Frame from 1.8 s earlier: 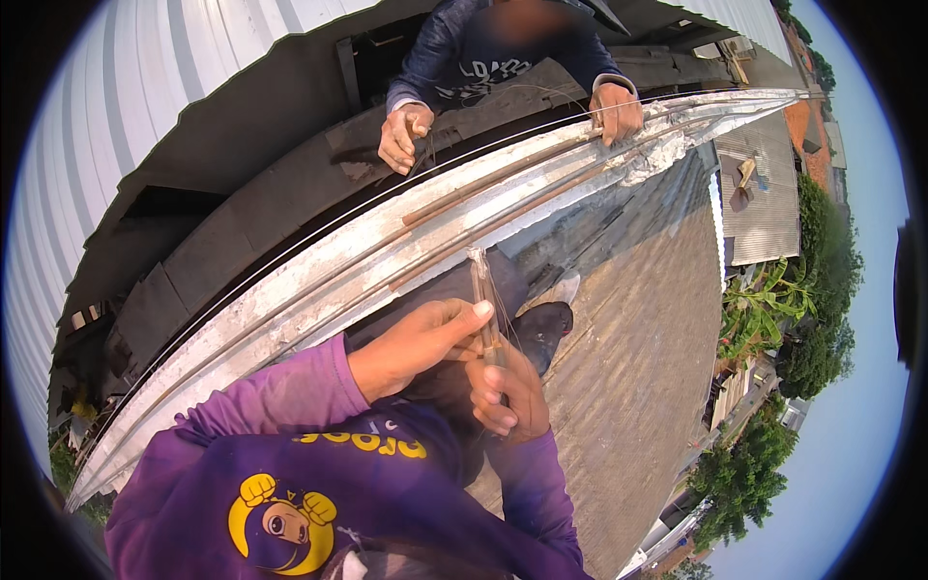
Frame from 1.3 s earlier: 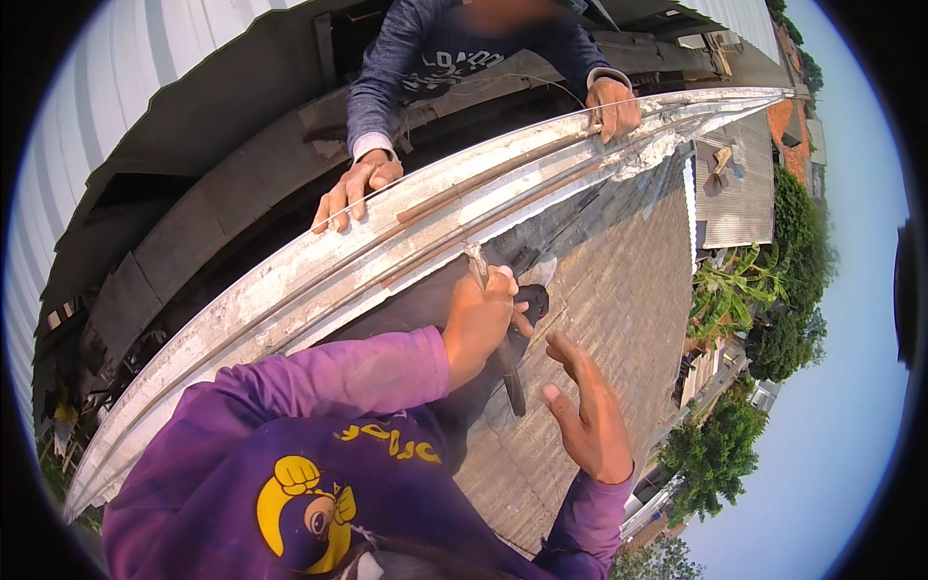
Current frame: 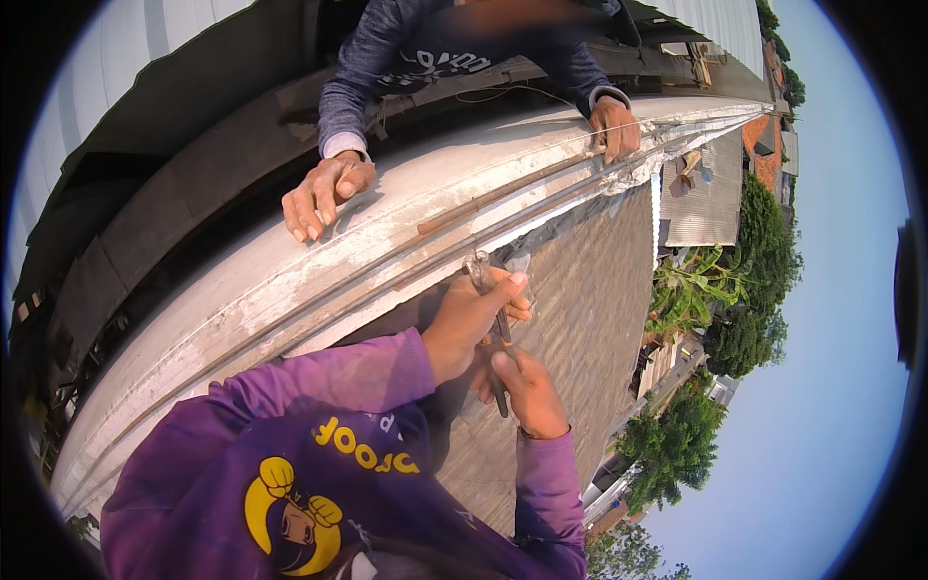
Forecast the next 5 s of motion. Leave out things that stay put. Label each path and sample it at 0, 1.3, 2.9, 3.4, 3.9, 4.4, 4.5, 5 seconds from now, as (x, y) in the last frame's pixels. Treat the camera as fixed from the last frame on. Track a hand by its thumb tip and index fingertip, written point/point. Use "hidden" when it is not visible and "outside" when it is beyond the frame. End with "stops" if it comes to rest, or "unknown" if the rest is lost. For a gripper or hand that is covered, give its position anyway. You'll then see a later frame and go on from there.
metal pincers with dark handles: (492, 326) (498, 307) (508, 316) (500, 311) (505, 311) (501, 315) (499, 318) (498, 324)
left hand: (521, 272)/(517, 289) (517, 267)/(523, 270) (515, 240)/(510, 277) (519, 247)/(519, 279) (507, 237)/(503, 277) (516, 245)/(507, 284) (513, 247)/(502, 286) (505, 235)/(494, 279)
right hand: (493, 352)/(475, 359) (496, 345)/(503, 331) (524, 342)/(527, 323) (516, 327)/(499, 350) (508, 354)/(531, 323) (501, 350)/(490, 368) (501, 354)/(487, 362) (545, 416)/(539, 413)

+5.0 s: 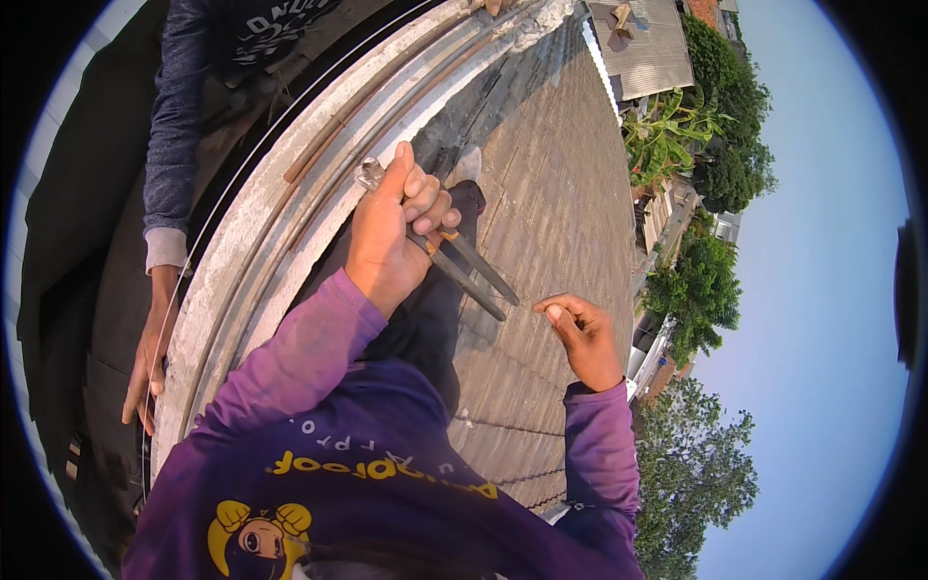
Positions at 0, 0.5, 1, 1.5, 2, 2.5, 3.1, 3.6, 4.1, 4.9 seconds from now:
metal pincers with dark handles: (432, 239) (436, 240) (437, 239) (430, 242) (427, 233) (426, 226) (420, 241) (460, 245) (452, 246) (451, 234)
short piece of thin tie wire: (519, 307) (501, 356) (524, 335) (527, 359) hidden hidden hidden hidden hidden hidden
left hand: (400, 139)/(406, 192) (397, 135)/(406, 189) (395, 137)/(401, 190) (388, 139)/(395, 194) (396, 144)/(407, 194) (417, 157)/(426, 185) (405, 156)/(427, 203) (462, 197)/(472, 201) (469, 214)/(474, 222) (463, 195)/(445, 172)
right hand: (538, 317)/(531, 314) (526, 371)/(522, 373) (548, 335)/(540, 339) (553, 347)/(545, 356) (452, 279)/(477, 233) (450, 278)/(462, 231) (451, 284)/(442, 271) (465, 278)/(462, 266) (440, 301)/(442, 280) (459, 298)/(464, 283)

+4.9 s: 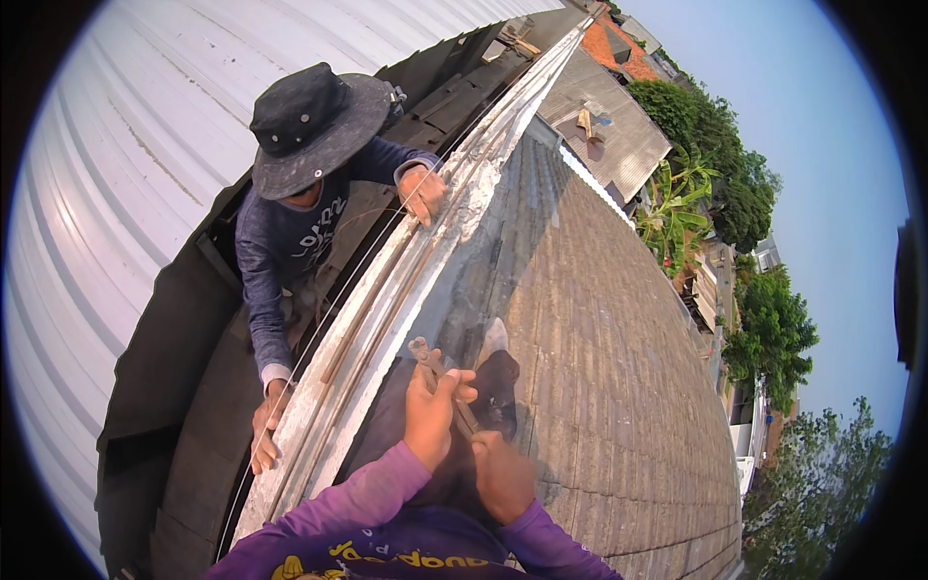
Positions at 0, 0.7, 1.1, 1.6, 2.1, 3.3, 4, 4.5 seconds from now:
metal pincers with dark handles: (454, 400) (487, 343) (476, 429) (263, 409) (138, 365) (204, 307) (331, 229) (331, 229)
short piece of thin tie wire: hidden hidden (525, 355) (471, 339) (458, 351) (443, 371) (462, 377) (467, 413)
left hand: (451, 369)/(440, 355) (454, 341)/(464, 355) (460, 424)/(467, 444) (210, 382)/(274, 392) (84, 325)/(122, 316) (195, 276)/(205, 278) (337, 470)/(319, 419) (299, 415)/(285, 387)
right hand: (473, 448)/(476, 436) (613, 408)/(601, 403) (545, 371)/(536, 365) (477, 364)/(469, 352) (475, 382)/(467, 363) (466, 396)/(459, 380) (478, 404)/(473, 398) (477, 431)/(475, 428)

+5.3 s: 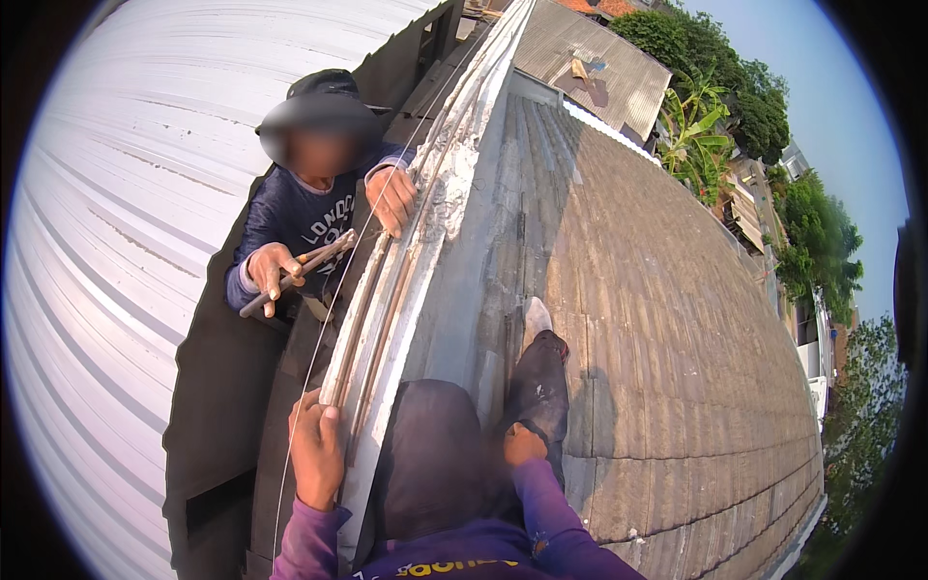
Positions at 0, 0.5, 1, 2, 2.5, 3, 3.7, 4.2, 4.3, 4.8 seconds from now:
short piece of thin tie wire: hidden hidden (537, 376) (482, 81) (479, 77) (477, 83) (486, 89) (484, 86) (481, 89) hidden
left hand: (330, 411)/(337, 416) (329, 409)/(340, 420) (397, 448)/(375, 408) (448, 376)/(416, 356) (448, 397)/(412, 375) (453, 409)/(418, 392) (519, 141)/(501, 125) (482, 106)/(475, 116) (480, 106)/(472, 118) (474, 112)/(464, 124)
right hand: (510, 436)/(513, 434) (510, 436)/(512, 434) (545, 399)/(543, 399) (475, 93)/(476, 107) (471, 97)/(472, 102) (473, 101)/(478, 110) (479, 106)/(484, 109) (476, 106)/(477, 109) (475, 107)/(476, 111) (468, 110)/(476, 116)

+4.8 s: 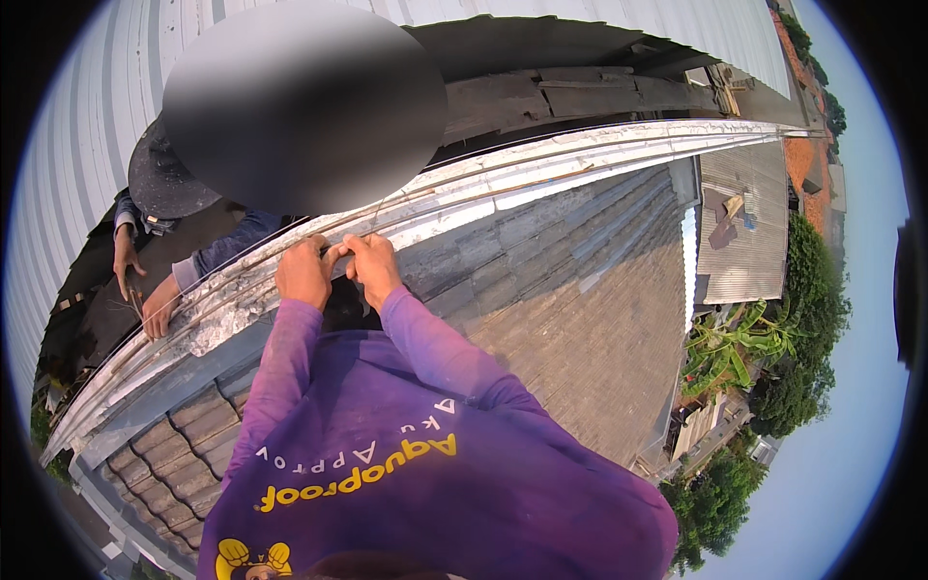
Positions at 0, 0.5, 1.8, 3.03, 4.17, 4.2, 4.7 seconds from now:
short piece of thin tie wire: hidden hidden (501, 184) (522, 184) (369, 195) (369, 194) (378, 191)
left hand: (341, 247)/(323, 248) (336, 247)/(320, 252) (334, 247)/(324, 257) (340, 250)/(330, 256) (356, 245)/(343, 250) (356, 244)/(343, 249) (359, 243)/(345, 242)
right hand: (347, 234)/(348, 249) (352, 234)/(350, 246) (491, 195)/(478, 192) (495, 194)/(478, 203) (365, 235)/(375, 237) stops

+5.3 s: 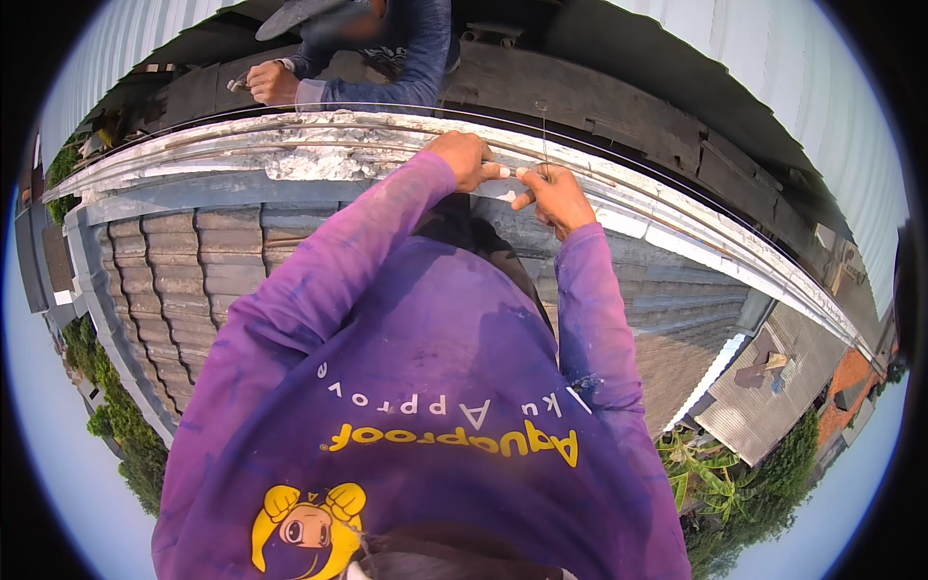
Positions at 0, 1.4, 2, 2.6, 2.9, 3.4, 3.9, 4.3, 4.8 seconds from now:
short piece of thin tie wire: (544, 141) (535, 137) (540, 152) (534, 146) (529, 215) (518, 183) (504, 189) (504, 184) (504, 180)
left hand: (506, 173)/(486, 167) (505, 168)/(489, 167) (506, 165)/(485, 170) (503, 167)/(489, 163) (501, 170)/(487, 166) (493, 170)/(484, 164) (496, 172)/(495, 160) (492, 174)/(498, 157) (488, 176)/(504, 158)
right hand: (520, 173)/(523, 174) (513, 168)/(516, 173) (526, 175)/(538, 174) (518, 177)/(532, 169) (522, 240)/(519, 238) (511, 208)/(497, 212) (506, 209)/(495, 209) (514, 207)/(507, 198) (510, 197)/(505, 193)

